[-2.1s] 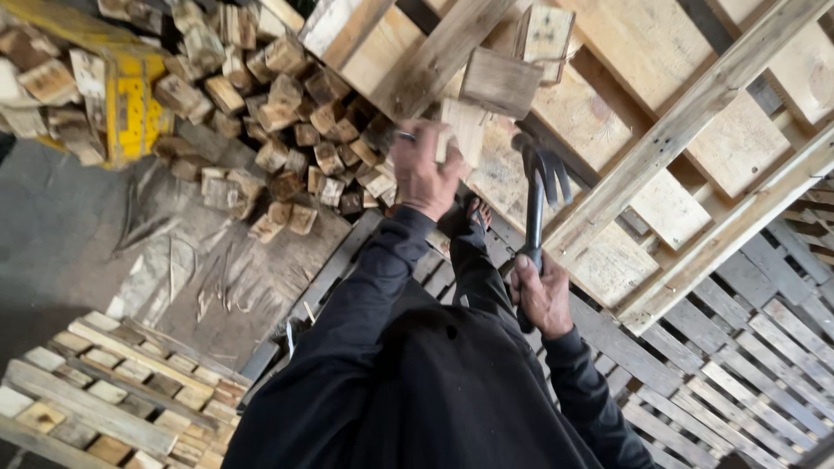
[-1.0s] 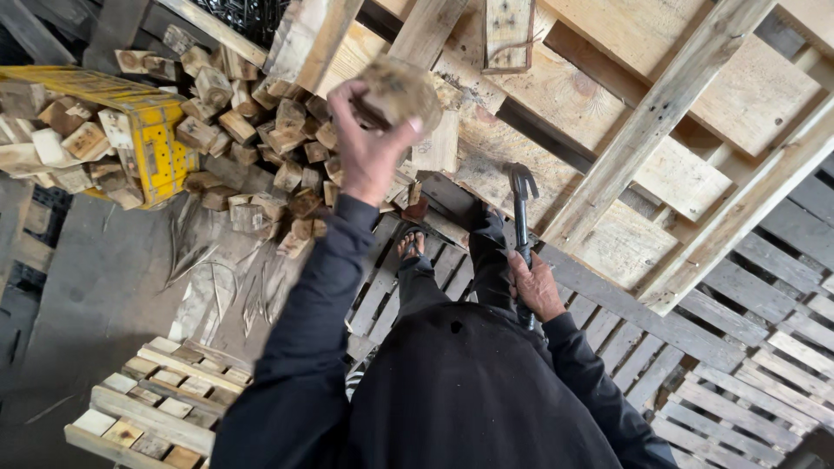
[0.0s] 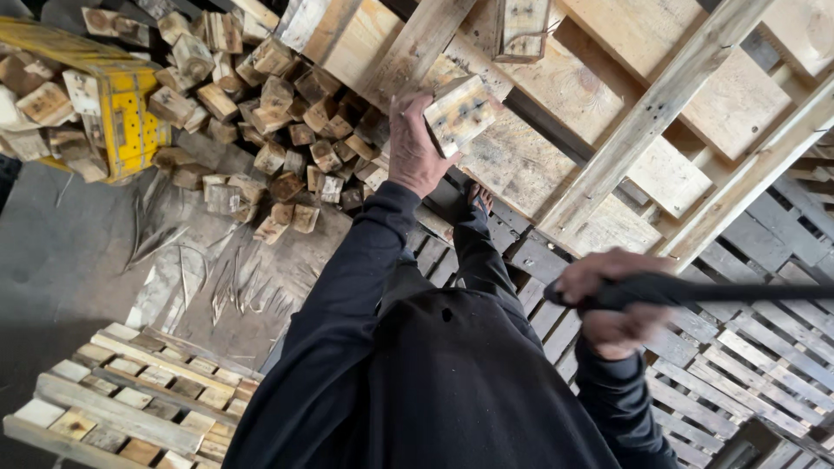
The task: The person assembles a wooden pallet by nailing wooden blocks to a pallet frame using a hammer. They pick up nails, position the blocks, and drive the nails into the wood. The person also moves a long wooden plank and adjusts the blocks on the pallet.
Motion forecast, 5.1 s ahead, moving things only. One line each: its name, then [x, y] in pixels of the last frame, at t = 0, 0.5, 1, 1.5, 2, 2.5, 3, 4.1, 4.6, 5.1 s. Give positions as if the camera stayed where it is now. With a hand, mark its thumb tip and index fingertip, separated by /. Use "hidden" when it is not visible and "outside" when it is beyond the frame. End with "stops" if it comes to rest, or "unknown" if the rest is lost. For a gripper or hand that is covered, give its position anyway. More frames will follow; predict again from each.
black claw hammer: [730, 292] [697, 219] [584, 215] [503, 212] [540, 215] [521, 209] [664, 235] [746, 254] [691, 165] [630, 126]
weathered grey-brown wooden block: [460, 115] [457, 125] [436, 126] [434, 127] [430, 110] [447, 123] [466, 118] [469, 110] [477, 102] [478, 101]
left hand: [461, 149]/[429, 98] [461, 159]/[429, 114] [437, 156]/[394, 111] [438, 162]/[400, 119] [395, 108]/[403, 104] [385, 123]/[405, 159] [478, 149]/[430, 105] [481, 146]/[423, 92] [485, 144]/[424, 92] [483, 139]/[413, 85]
right hand: [636, 333]/[605, 286] [604, 312]/[581, 266] [540, 269]/[525, 274] [491, 237]/[499, 240] [531, 251]/[528, 265] [514, 249]/[514, 261] [575, 298]/[567, 303] [618, 294]/[612, 240] [609, 239]/[595, 233] [597, 206]/[589, 222]

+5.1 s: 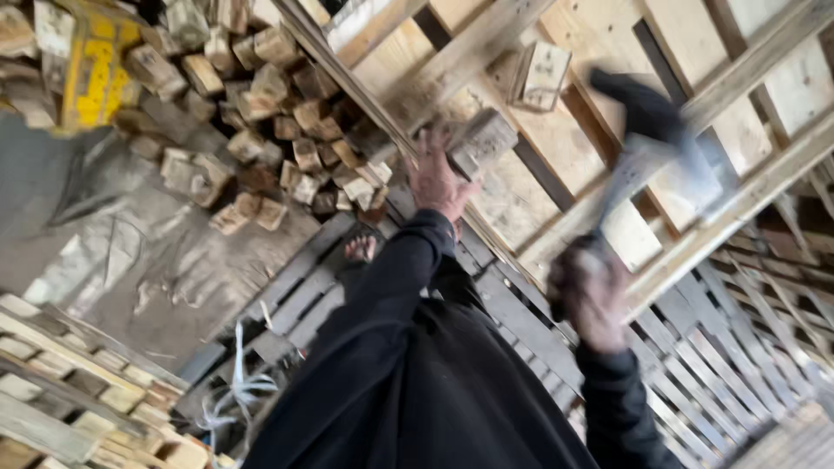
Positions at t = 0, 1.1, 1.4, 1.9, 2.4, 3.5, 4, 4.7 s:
black claw hammer: [615, 193] [554, 256] [543, 269] [494, 228] [539, 238] [550, 221] [541, 253] [533, 245]
weathered grey-brown wooden block: [481, 143] [536, 187] [513, 187] [503, 161] stops
pale stamped wooden block: hidden [450, 155] [450, 155] [456, 142] [484, 165] [495, 159] [481, 156] [476, 155]
left hand: [479, 177]/[431, 116] [516, 228]/[498, 171] [495, 234]/[473, 173] [469, 152]/[424, 124] [485, 201]/[462, 145] [492, 194]/[470, 141] [444, 138]/[470, 178] [440, 142]/[511, 142]
right hand: [581, 252]/[570, 265] [540, 279]/[528, 292] [530, 293]/[517, 307] [474, 250]/[466, 256] [518, 270]/[512, 278] [535, 255]/[525, 269] [527, 289]/[514, 295] [522, 280]/[512, 289]

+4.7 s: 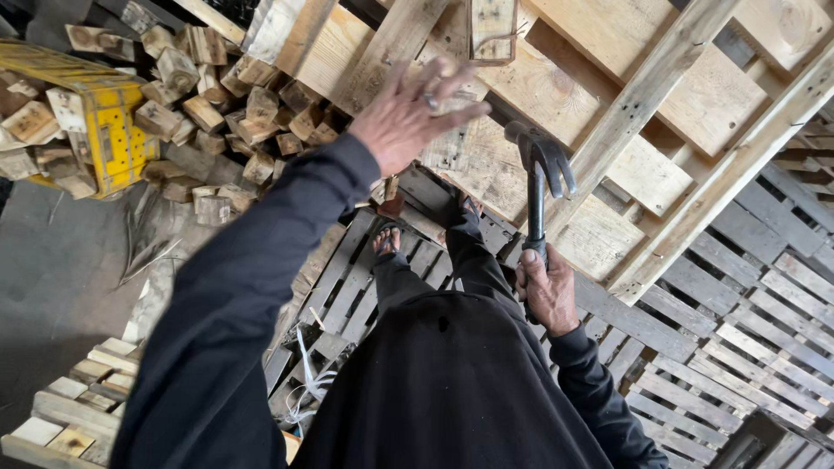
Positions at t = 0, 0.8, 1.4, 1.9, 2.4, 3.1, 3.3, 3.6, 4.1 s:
black claw hammer: [536, 208] [768, 356] [743, 290] [762, 287] [512, 172] [494, 200] [492, 202] [508, 209] [506, 212]
pale stamped wooden block: [450, 124] [456, 122] [464, 117] [472, 115] [451, 109] [423, 103] [421, 103] hidden hidden
wooden block with bent nail: [493, 29] [493, 29] [493, 29] [493, 29] [493, 29] [493, 29] [493, 29] [493, 29] [494, 10]
left hand: [409, 119]/[481, 100] [455, 157]/[429, 99] [463, 153]/[432, 96] [461, 149]/[437, 96] [458, 146]/[420, 88] [427, 102]/[395, 68] [426, 100]/[394, 68] [461, 53]/outside [471, 13]/[473, 33]
right hand: [528, 250]/[523, 261] [660, 336]/[618, 267] [568, 271]/[566, 252] [599, 277]/[593, 245] [516, 221]/[519, 235] [496, 237]/[497, 253] [490, 235]/[490, 247] [505, 245]/[502, 258] [506, 245]/[498, 253]

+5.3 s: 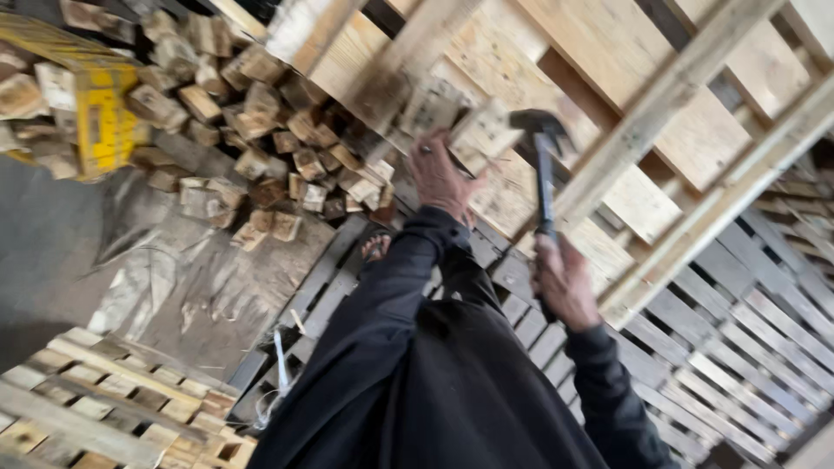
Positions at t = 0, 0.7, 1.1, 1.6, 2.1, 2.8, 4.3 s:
black claw hammer: [545, 189] [742, 227] [591, 165] [577, 178] [540, 186] [766, 282] [649, 153]
wooden block with bent nail: [483, 135] [491, 131] [489, 127] [498, 120] [495, 120] [495, 117] [379, 106]
left hand: [485, 174]/[443, 135] [501, 167]/[457, 129] [499, 158]/[447, 118] [500, 162]/[455, 103] [506, 154]/[447, 102] [514, 149]/[455, 104] [395, 148]/[363, 118]
right hand: [542, 235]/[536, 249] [615, 281]/[601, 265] [576, 229]/[567, 232] [570, 229]/[560, 239] [552, 226]/[557, 242] [637, 294]/[612, 266] [639, 201]/[659, 200]

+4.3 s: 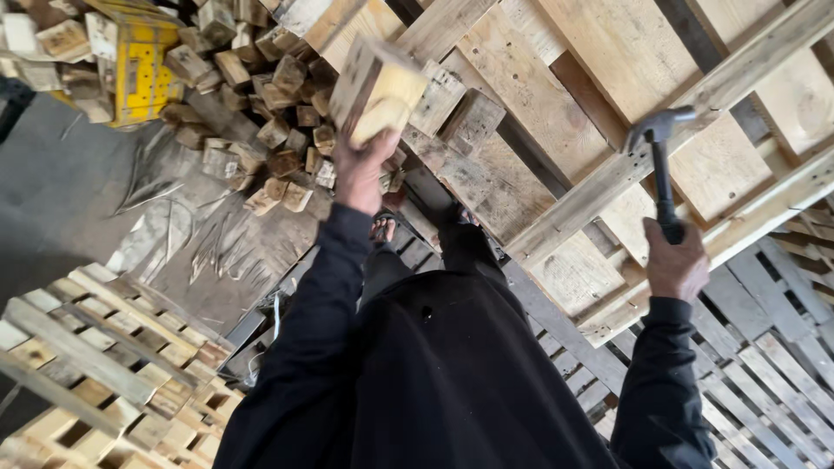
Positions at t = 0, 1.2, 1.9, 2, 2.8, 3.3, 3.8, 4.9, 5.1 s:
black claw hammer: [662, 176] [645, 227] stops
weathered grey-brown wooden block: [473, 121] [473, 121] [473, 121] [473, 121] [474, 171] [468, 172] [475, 176] stops
pale stamped wooden block: [437, 98] [437, 98] [437, 98] [430, 115] [442, 119] [427, 151] stops
wooden block with bent nail: [378, 91] [493, 220] [487, 205] [486, 205] [501, 204] [497, 207] [509, 213] stops
left hand: [393, 136]/[369, 102] [433, 186]/[477, 159] [449, 115]/[450, 50] [429, 90]/[406, 40] [419, 149]/[444, 99] [416, 189]/[456, 138] [417, 187]/[459, 110] [415, 191]/[437, 135] [423, 182]/[445, 123]
right hand: [645, 224]/[668, 226] [496, 247]/[512, 204] [475, 233]/[506, 191] [474, 231]/[505, 190] [455, 206]/[484, 163] [455, 215]/[487, 169] [475, 231]/[518, 180] [481, 233]/[512, 190] [479, 232]/[511, 190]

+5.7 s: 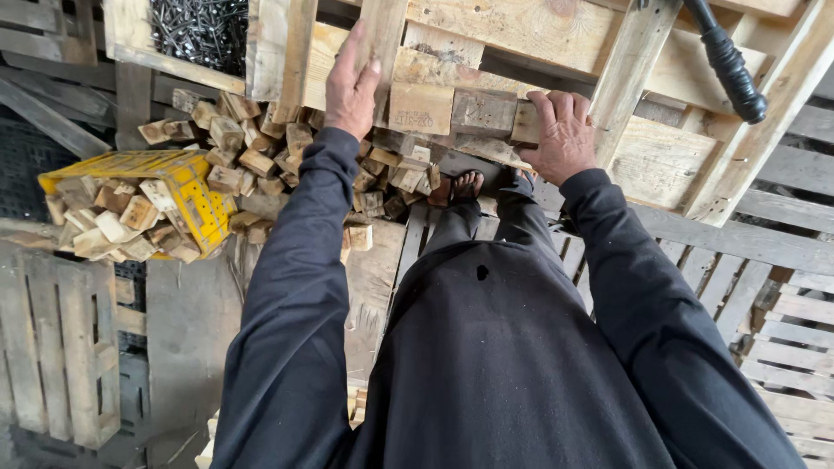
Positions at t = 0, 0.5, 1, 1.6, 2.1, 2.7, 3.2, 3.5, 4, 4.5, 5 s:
weathered grey-brown wooden block: [483, 113] [483, 113] [483, 113] [468, 119] [486, 127] [529, 150] [526, 153] [534, 157] [529, 156] [534, 152] [538, 157]
wooden block with bent nail: [537, 122] [536, 126] [534, 130] [646, 186] [644, 186] [642, 184] [650, 177] [624, 195] [638, 201] [654, 194] [657, 198]
left hand: [376, 54]/[360, 11] [417, 140]/[407, 125] [442, 150]/[443, 72] [456, 155]/[467, 85] [475, 153]/[484, 97] [519, 177]/[544, 130] [524, 186]/[547, 135] [541, 193]/[552, 135] [538, 188]/[552, 137] [449, 154]/[441, 121] [515, 180]/[524, 120]
right hand: [522, 155]/[533, 96] [522, 158]/[531, 98] [519, 156]/[529, 97] [617, 221]/[664, 154] [641, 236]/[690, 180] [648, 215]/[665, 162] [627, 210]/[682, 171] [610, 226]/[678, 207] [624, 210]/[625, 177] [642, 225]/[662, 168] [641, 224]/[650, 173]

